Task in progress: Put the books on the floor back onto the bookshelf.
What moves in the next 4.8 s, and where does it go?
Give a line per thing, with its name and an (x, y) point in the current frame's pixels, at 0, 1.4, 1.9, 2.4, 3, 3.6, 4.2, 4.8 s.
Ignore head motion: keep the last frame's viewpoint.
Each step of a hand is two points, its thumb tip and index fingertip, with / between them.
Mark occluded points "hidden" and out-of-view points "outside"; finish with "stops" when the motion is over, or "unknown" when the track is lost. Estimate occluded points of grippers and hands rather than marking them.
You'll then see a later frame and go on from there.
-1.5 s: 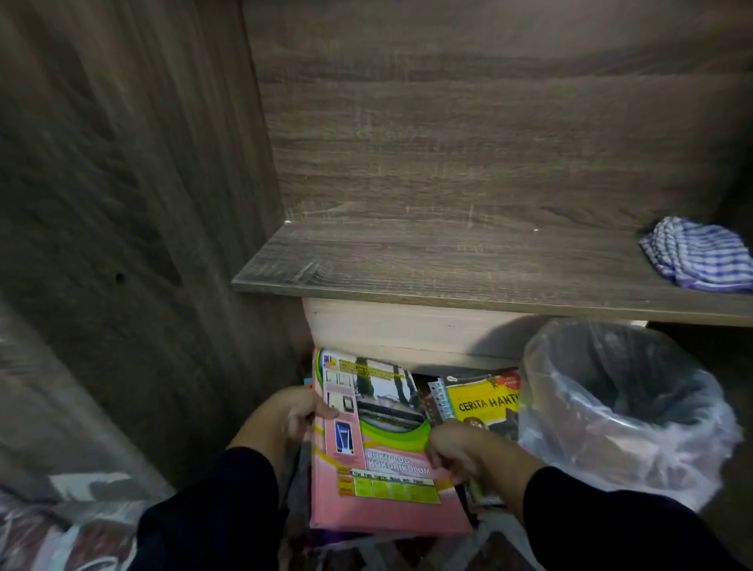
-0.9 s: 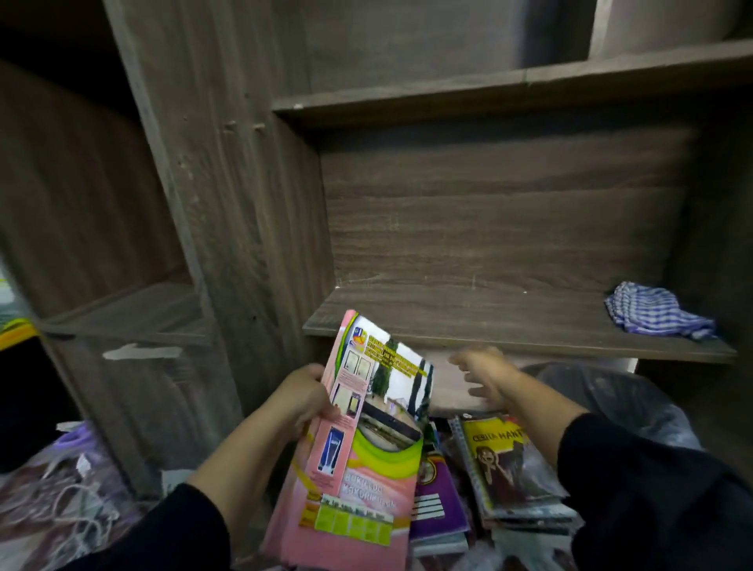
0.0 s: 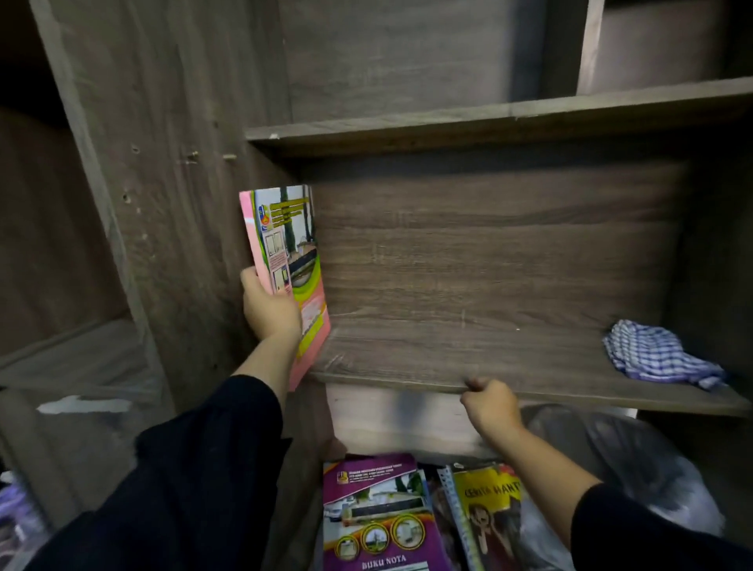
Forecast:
stack of purple Buku Nota notebooks: (379, 530) (379, 536) (384, 541) (385, 551) (379, 488) (379, 489) (350, 283) (311, 281)
left hand: (278, 288)/(271, 272) (334, 497)/(325, 499) (346, 524)/(334, 517) (347, 544)/(338, 540) (331, 504)/(334, 474) (327, 496)/(332, 462) (302, 298)/(297, 276) (302, 296)/(286, 293)
right hand: (467, 396)/(466, 379) (428, 476)/(435, 518) (422, 532)/(427, 537) (421, 543)/(432, 539) (418, 521)/(420, 488) (435, 480)/(431, 468) (446, 363)/(444, 346) (432, 372)/(421, 361)

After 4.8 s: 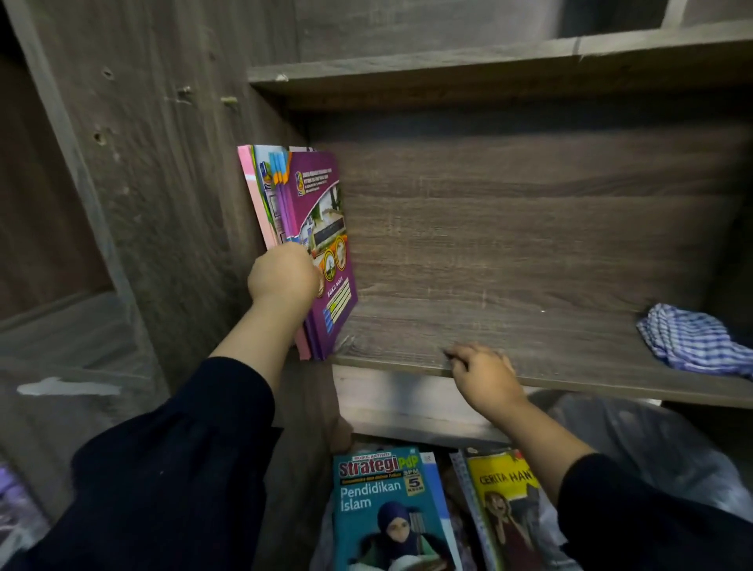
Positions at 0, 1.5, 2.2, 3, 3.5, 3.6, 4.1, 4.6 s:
teal Pendidikan Islam book bunched with a blue book: (388, 518) (396, 526) (398, 526) (385, 489) (399, 487) (397, 485) (399, 379) (351, 259)
left hand: (313, 269)/(295, 266) (352, 519)/(344, 513) (367, 537)/(352, 519) (352, 522)/(356, 497) (352, 513)/(353, 480) (351, 510)/(352, 479) (346, 398)/(346, 375) (330, 275)/(319, 270)
right hand: (455, 357)/(441, 344) (434, 516)/(438, 518) (434, 518)/(440, 525) (443, 520)/(440, 495) (443, 494)/(442, 457) (444, 495)/(441, 456) (455, 376)/(453, 347) (460, 360)/(453, 343)

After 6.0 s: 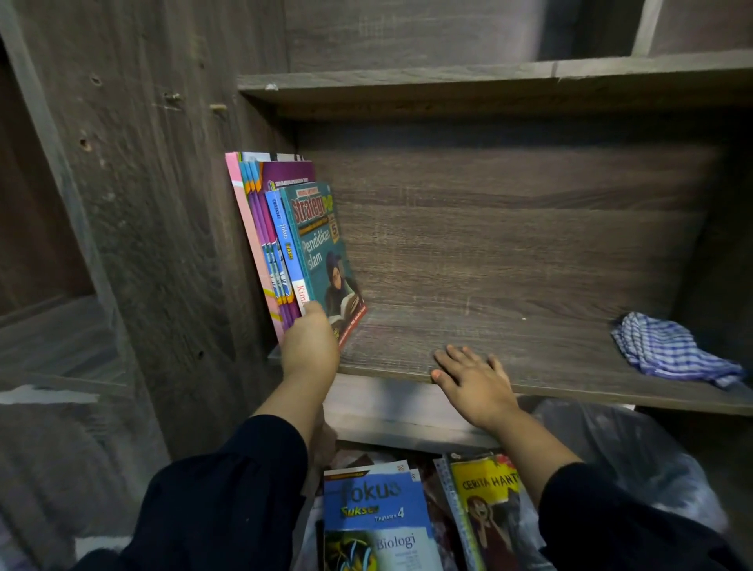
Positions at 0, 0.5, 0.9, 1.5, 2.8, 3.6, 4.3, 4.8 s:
teal Pendidikan Islam book bunched with a blue book: (318, 261) (324, 265) (314, 277) (318, 241) stops
Fokus Biologi textbook: (376, 530) (376, 530) (376, 530) (375, 531) (368, 478) (371, 504) (463, 340) (465, 326)
Fokus Kimia textbook: hidden hidden hidden hidden (379, 411) (373, 444) (419, 426) (455, 413)
Fokus Fizik textbook: hidden hidden hidden hidden hidden (373, 432) (418, 424) (455, 418)
left hand: (326, 322)/(317, 316) (324, 348)/(322, 334) (331, 371)/(327, 364) (334, 483)/(332, 476) (346, 510)/(344, 494) (323, 529)/(333, 485) (400, 329)/(401, 327) (415, 336)/(406, 331)
right hand: (435, 367)/(434, 345) (435, 366)/(434, 345) (434, 382)/(419, 374) (421, 528)/(421, 521) (404, 489)/(412, 475) (418, 523)/(422, 462) (490, 322)/(485, 330) (507, 312)/(495, 327)

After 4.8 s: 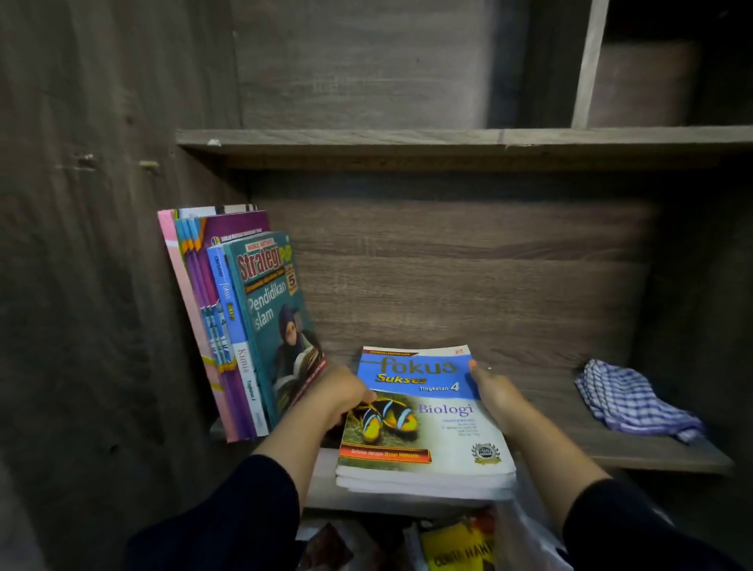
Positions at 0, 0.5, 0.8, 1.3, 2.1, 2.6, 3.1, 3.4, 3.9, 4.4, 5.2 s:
Fokus Biologi textbook: (421, 412) (364, 347) (291, 324) (281, 330) (260, 334) stops
Fokus Kimia textbook: (421, 483) (449, 430) (421, 418) (421, 417) (426, 417) (367, 363) (311, 326) (297, 324) (256, 353) stops
Fokus Fizik textbook: (421, 492) hidden hidden hidden (374, 472) (453, 431) (421, 419) (419, 418) (430, 426) (380, 347) (311, 332)
left hand: (376, 398)/(367, 392) (329, 323)/(318, 314) (296, 345)/(277, 331) (285, 355)/(264, 387) (386, 400)/(370, 391) (323, 362)/(314, 335) (307, 363)/(298, 359) (296, 367)/(286, 390) (380, 410)/(380, 393) (335, 332)/(334, 330) (303, 348)/(284, 377)
right hand: (471, 367)/(460, 383) (478, 357)/(465, 387) (466, 359)/(457, 393) (469, 368)/(464, 392) (480, 372)/(468, 410) (483, 370)/(466, 398) (482, 370)/(465, 392) (480, 372)/(463, 395) (483, 375)/(466, 405) (458, 396)/(460, 410) (483, 409)/(472, 408)

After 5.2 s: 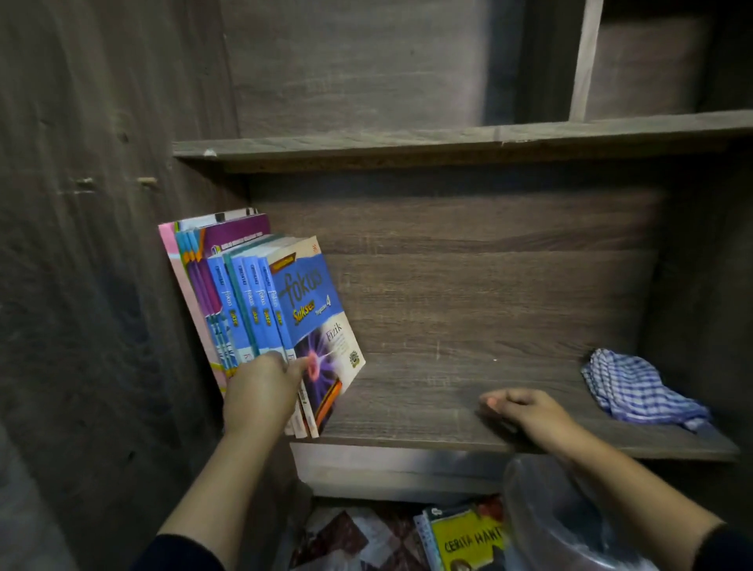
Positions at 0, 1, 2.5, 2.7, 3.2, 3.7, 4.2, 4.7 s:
yellow Cerita Hantu book: (471, 550) outside outside outside outside outside outside outside
left hand: (309, 351)/(292, 379) outside outside outside outside outside outside outside
right hand: (488, 403)/(477, 403) outside outside outside outside outside/(472, 553) outside outside

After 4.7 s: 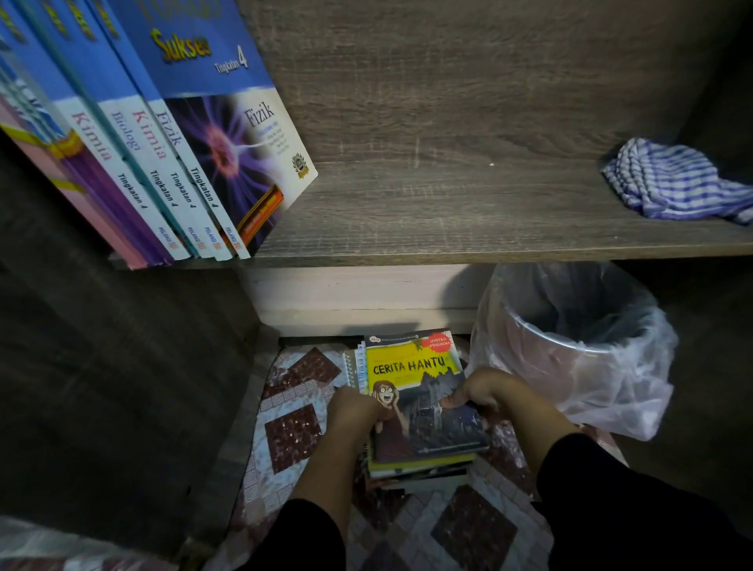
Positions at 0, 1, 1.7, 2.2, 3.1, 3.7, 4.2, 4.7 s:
yellow Cerita Hantu book: (421, 397) (424, 367) (453, 268) (450, 207) (457, 206) (326, 88) (240, 115) (246, 130)
yellow and blue spiral notebook: (421, 464) (355, 343) (363, 265) (371, 248) (376, 244) (442, 210) (444, 209) (462, 208)
white-edged spiral notebook: (351, 365) (384, 300) (421, 284) (454, 270) (457, 272) (454, 270) (454, 270) (378, 242)
left hand: (387, 415)/(373, 414) (388, 399)/(380, 353) (421, 264)/(401, 243) (401, 176)/(384, 192) (408, 176)/(400, 174) (287, 73)/(259, 55) (220, 135)/(213, 141) (371, 199)/(373, 208)
right hand: (440, 406)/(458, 397) (446, 396)/(441, 368) (494, 273)/(487, 254) (473, 189)/(506, 196) (479, 199)/(499, 195) (498, 165)/(502, 187) (495, 201)/(514, 200) (494, 207)/(516, 203)

